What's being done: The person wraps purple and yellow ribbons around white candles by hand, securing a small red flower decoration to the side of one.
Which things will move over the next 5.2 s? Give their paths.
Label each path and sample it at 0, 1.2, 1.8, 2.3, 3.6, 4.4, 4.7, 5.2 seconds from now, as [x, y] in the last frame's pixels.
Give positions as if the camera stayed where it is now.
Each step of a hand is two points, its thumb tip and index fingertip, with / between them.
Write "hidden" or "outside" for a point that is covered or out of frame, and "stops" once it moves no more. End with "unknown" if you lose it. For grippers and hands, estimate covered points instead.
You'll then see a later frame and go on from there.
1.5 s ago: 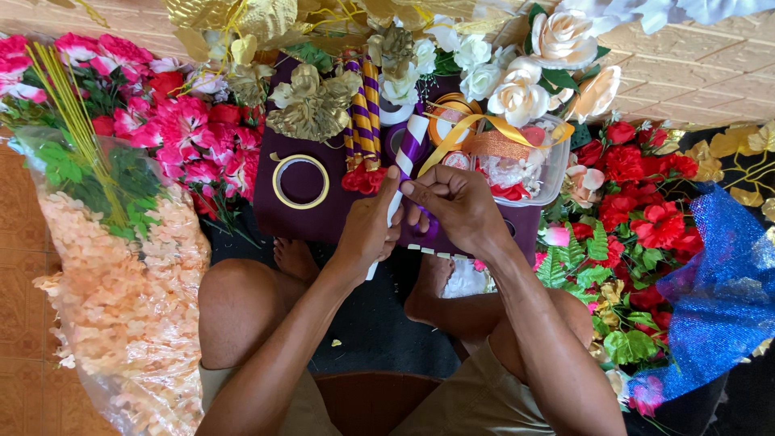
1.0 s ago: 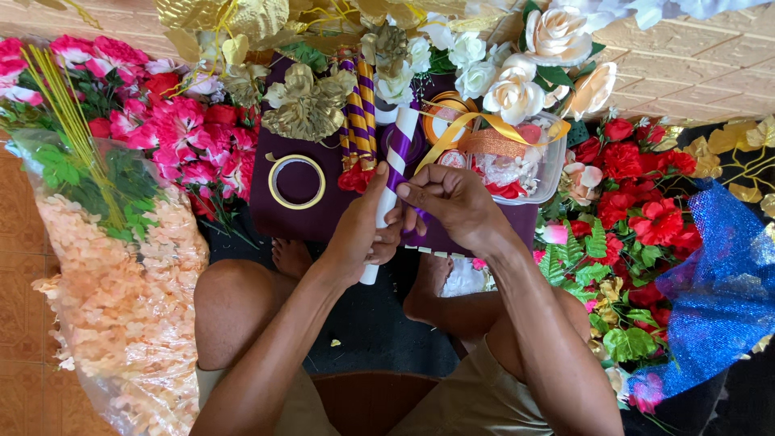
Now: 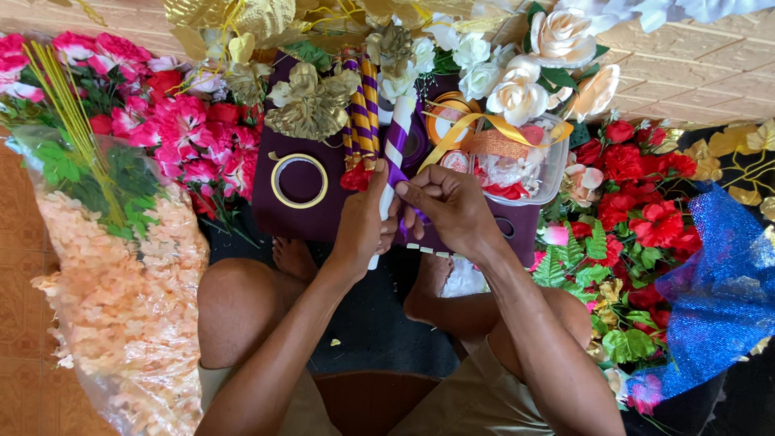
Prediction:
white candle with purple ribbon: [391, 179] [400, 179] [397, 177] [399, 179] [398, 175] [396, 166] [397, 164] [404, 171]
left hand: [382, 164]/[395, 214] [395, 173]/[403, 225] [383, 174]/[396, 219] [382, 165]/[402, 224] [382, 164]/[400, 223] [380, 178]/[392, 214] [378, 169]/[392, 216] [388, 167]/[405, 225]

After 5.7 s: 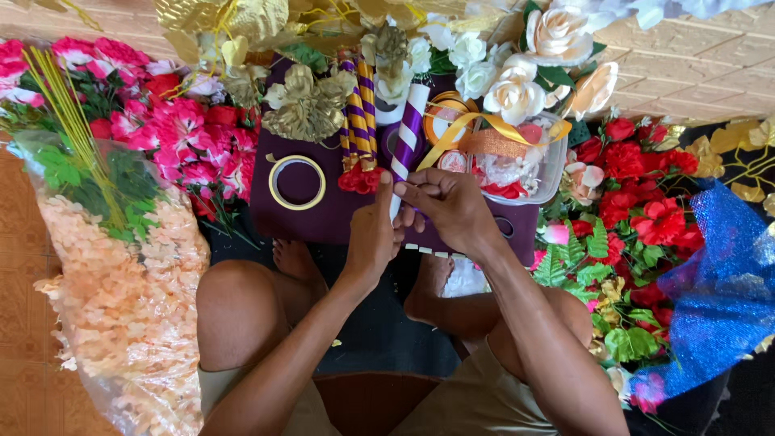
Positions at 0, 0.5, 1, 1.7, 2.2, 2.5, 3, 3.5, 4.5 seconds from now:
white candle with purple ribbon: [402, 168] [393, 155] [403, 165] [397, 152] [399, 149] [404, 161] [403, 149] [391, 139] [380, 158]
left hand: [387, 176]/[401, 224] [377, 160]/[389, 218] [385, 165]/[418, 222] [382, 162]/[399, 217] [380, 162]/[393, 216] [382, 167]/[410, 225] [388, 172]/[407, 223] [373, 169]/[389, 213] [401, 191]/[388, 199]
right hand: [399, 186]/[396, 190] [398, 186]/[399, 196] [404, 188]/[398, 191] [396, 187]/[396, 192] [399, 189]/[403, 191] [403, 191]/[395, 191] [398, 190]/[393, 190] [397, 191]/[396, 194] [397, 215]/[392, 215]

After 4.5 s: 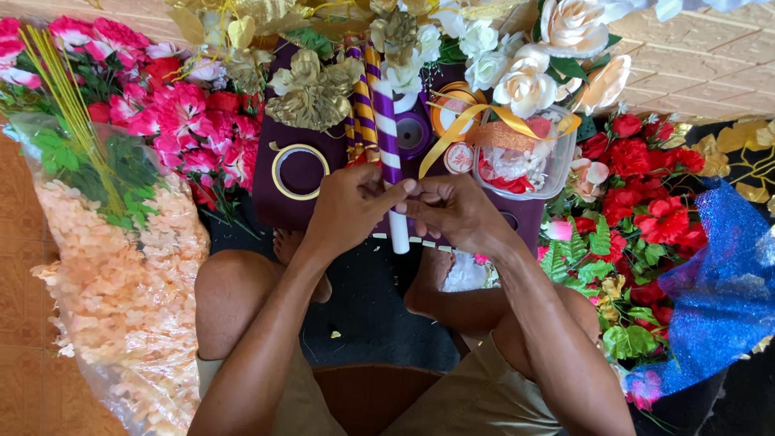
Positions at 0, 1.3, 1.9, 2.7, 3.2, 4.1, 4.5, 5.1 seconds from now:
white candle with purple ribbon: [387, 151] [368, 170] [359, 161] [369, 173] stops
left hand: [408, 185]/[394, 193] [399, 191]/[395, 185] [406, 179]/[394, 163] [389, 171]/[385, 170] [393, 181]/[391, 173] [391, 174]/[384, 167] [396, 173]/[389, 163] [396, 166]/[390, 167]
right hand: [403, 210]/[398, 209] [418, 187]/[421, 169] [407, 174]/[405, 181] [412, 171]/[418, 177] [417, 175]/[422, 177] [421, 175]/[431, 177] [415, 172]/[426, 171] [418, 171]/[427, 172]

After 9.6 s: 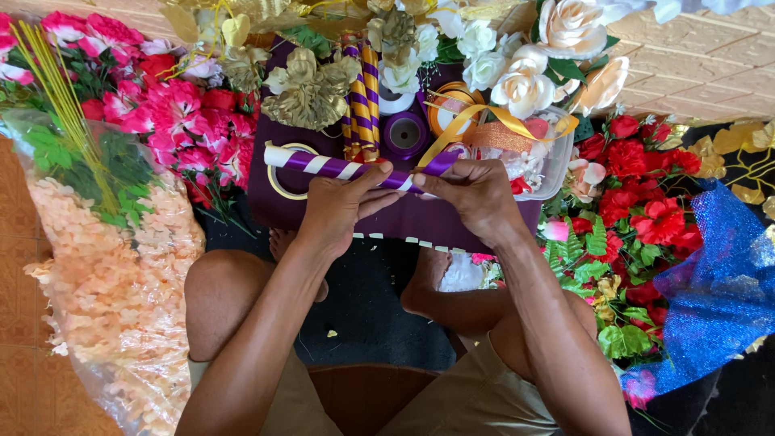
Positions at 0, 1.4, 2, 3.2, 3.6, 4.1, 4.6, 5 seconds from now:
white candle with purple ribbon: [352, 172] [345, 167] [348, 170] [338, 164] [335, 166] [355, 163] [346, 220] [351, 223]
left hand: [399, 166]/[389, 170] [398, 168]/[390, 163] [403, 169]/[389, 168] [405, 174]/[395, 165] [398, 180]/[396, 163] [415, 189]/[408, 206] [411, 211]/[412, 212] [410, 208]/[409, 207]
right hand: [415, 182]/[419, 176] [422, 176]/[427, 170] [421, 182]/[431, 177] [422, 184]/[430, 178] [419, 189]/[427, 181] [423, 184]/[432, 170] [409, 214]/[409, 202] [414, 215]/[407, 173]

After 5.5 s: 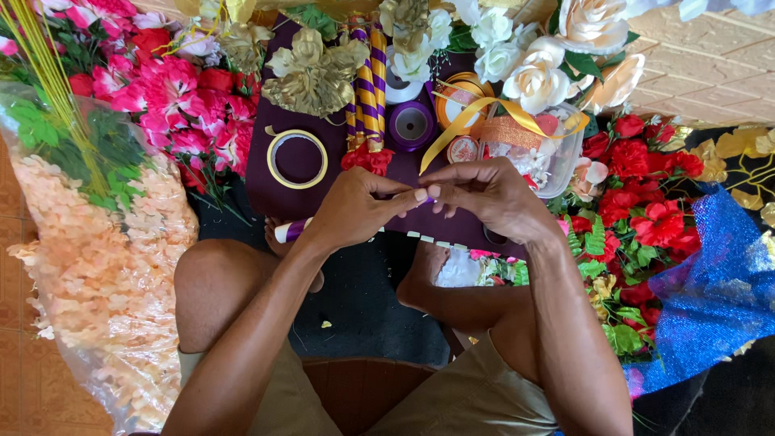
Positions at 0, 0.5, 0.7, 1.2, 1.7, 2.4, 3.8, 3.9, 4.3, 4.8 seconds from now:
white candle with purple ribbon: [357, 214] [372, 238] [372, 239] [324, 244] [318, 254] [320, 252] [324, 252] [324, 252] [322, 250] [329, 240]
small piece of tape: [369, 234] [369, 234] [369, 234] [369, 234] hidden hidden [346, 227] [345, 225] [348, 215] [332, 205]
left hand: [425, 196]/[425, 195] [429, 206]/[425, 223] [429, 202]/[424, 215] [363, 181]/[357, 190] [345, 195]/[333, 211] [346, 195]/[337, 213] [345, 191]/[342, 219] [343, 187]/[340, 214] [348, 187]/[348, 211] [356, 163]/[358, 189]
right hand: [434, 195]/[424, 187] [431, 199]/[423, 194] [431, 191]/[420, 187] [384, 240]/[383, 229] [366, 230]/[366, 234] [366, 232]/[363, 230] [363, 219]/[363, 219] [362, 218]/[363, 218] [376, 204]/[374, 204] [375, 209]/[375, 201]

